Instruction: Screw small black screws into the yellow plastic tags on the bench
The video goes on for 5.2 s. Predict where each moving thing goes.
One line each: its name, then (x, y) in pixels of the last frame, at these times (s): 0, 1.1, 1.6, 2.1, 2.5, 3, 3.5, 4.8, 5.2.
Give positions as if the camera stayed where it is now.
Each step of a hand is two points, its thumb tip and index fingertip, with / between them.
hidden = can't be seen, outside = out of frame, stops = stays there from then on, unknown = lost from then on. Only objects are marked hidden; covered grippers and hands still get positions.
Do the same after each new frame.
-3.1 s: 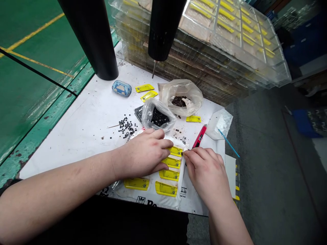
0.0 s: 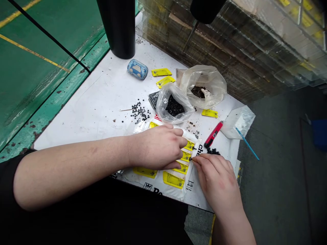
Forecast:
small black screw: hidden hidden hidden hidden (216, 174) (209, 174) (188, 172) stops
left hand: (179, 167)/(169, 158) (178, 165)/(168, 157) (177, 166)/(168, 158) (179, 166)/(168, 158) (182, 169)/(170, 160) (179, 178)/(168, 166) (171, 161)/(166, 167) (172, 161)/(170, 168) (171, 162)/(169, 167)
right hand: (195, 164)/(194, 159) (194, 164)/(193, 160) (210, 179)/(210, 174) (200, 169)/(200, 168) (219, 174)/(218, 167) (210, 178)/(211, 171) (195, 178)/(190, 173) (196, 179)/(187, 173) (191, 178)/(189, 172)

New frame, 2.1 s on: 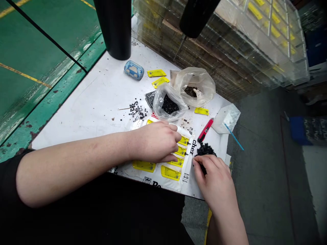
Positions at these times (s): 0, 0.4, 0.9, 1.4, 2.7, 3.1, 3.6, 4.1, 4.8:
small black screw: hidden (209, 164) (202, 165) (184, 165) stops
left hand: (175, 159)/(166, 153) (178, 162)/(168, 155) (176, 170)/(166, 160) (168, 156)/(164, 161) (169, 156)/(167, 162) (169, 156)/(166, 161) (171, 157)/(165, 160) (172, 158)/(166, 160) (174, 155)/(170, 158)
right hand: (195, 162)/(194, 161) (211, 164)/(210, 158) (203, 168)/(204, 162) (190, 170)/(185, 166) (191, 171)/(183, 165) (187, 170)/(185, 165) (187, 171)/(186, 165) (196, 159)/(196, 155) (201, 161)/(200, 160)

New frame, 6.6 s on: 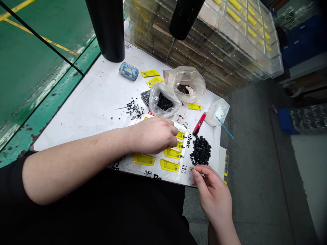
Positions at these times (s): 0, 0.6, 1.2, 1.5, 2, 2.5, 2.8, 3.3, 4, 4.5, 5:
small black screw: (193, 168) (186, 169) (185, 170) (181, 170) stops
small black screw: hidden hidden hidden hidden hidden hidden hidden hidden hidden (196, 149) (185, 139)
left hand: (170, 145)/(166, 147) (174, 155)/(167, 155) (170, 165)/(165, 168) (170, 162)/(164, 166) (169, 161)/(164, 166) (170, 160)/(165, 166) (169, 161)/(164, 167) (169, 161)/(164, 167) (170, 126)/(166, 125) (167, 116)/(162, 117) (163, 119)/(158, 119)
right hand: (194, 173)/(192, 170) (189, 173)/(188, 171) (187, 174)/(186, 171) (185, 175)/(183, 172) (183, 175)/(180, 174) (184, 175)/(180, 174) (183, 175)/(181, 171) (182, 175)/(180, 170) (191, 159)/(192, 158) (197, 148)/(193, 143) (187, 137)/(186, 136)

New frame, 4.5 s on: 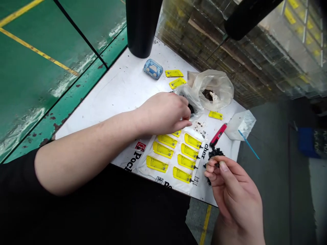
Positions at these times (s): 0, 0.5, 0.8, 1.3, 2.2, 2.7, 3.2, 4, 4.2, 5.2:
small black screw: (218, 164) (205, 151) (191, 139) (180, 133) stops
small black screw: hidden hidden hidden hidden hidden hidden (205, 166) (210, 161) (210, 158) (188, 145)
left hand: (190, 123)/(183, 123) (185, 125)/(178, 124) (176, 128)/(172, 128) (171, 129)/(170, 127) (170, 129)/(171, 127) (172, 128)/(169, 128) (172, 129)/(169, 128) (170, 123)/(168, 120) (169, 123)/(168, 121) (183, 147)/(184, 147)
right hand: (219, 163)/(214, 157) (209, 150)/(207, 147) (195, 142)/(193, 139) (184, 135)/(183, 133) (184, 136)/(183, 134) (197, 140)/(196, 136) (209, 170)/(207, 165) (212, 163)/(213, 162) (210, 160)/(212, 158) (190, 154)/(191, 144)

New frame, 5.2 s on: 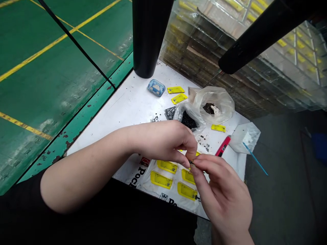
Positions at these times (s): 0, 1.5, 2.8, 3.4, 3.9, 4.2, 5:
small black screw: (192, 162) (181, 160) stops
small black screw: hidden hidden (232, 178) (216, 185) (190, 177) (181, 171) (176, 170)
left hand: (187, 165)/(188, 165) (166, 148)/(168, 152) (170, 148)/(173, 151) (170, 148)/(172, 152) (168, 149)/(172, 154) (169, 159)/(171, 164) (167, 161)/(171, 165)
right hand: (194, 172)/(195, 163) (202, 167)/(203, 167) (237, 180)/(231, 175) (219, 185)/(217, 183) (192, 185)/(193, 180) (189, 179)/(184, 176) (186, 178)/(178, 175)

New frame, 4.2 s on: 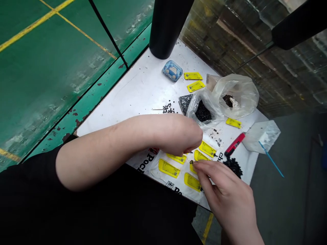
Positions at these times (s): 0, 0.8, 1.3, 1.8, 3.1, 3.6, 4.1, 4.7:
small black screw: (192, 162) (185, 161) (185, 161) (185, 161) (187, 162) stops
small black screw: hidden hidden hidden hidden (222, 186) (225, 185) (210, 187) (179, 176)
left hand: (180, 149)/(181, 153) (177, 151)/(181, 155) (178, 151)/(185, 152) (175, 153)/(180, 155) (177, 147)/(177, 150) (219, 141)/(215, 140) (172, 173)/(174, 170) (175, 176)/(169, 169)
right hand: (199, 171)/(194, 167) (195, 169)/(187, 165) (191, 167)/(187, 163) (189, 167)/(188, 167) (224, 188)/(222, 188) (225, 193)/(226, 181) (213, 194)/(213, 184) (183, 181)/(182, 177)

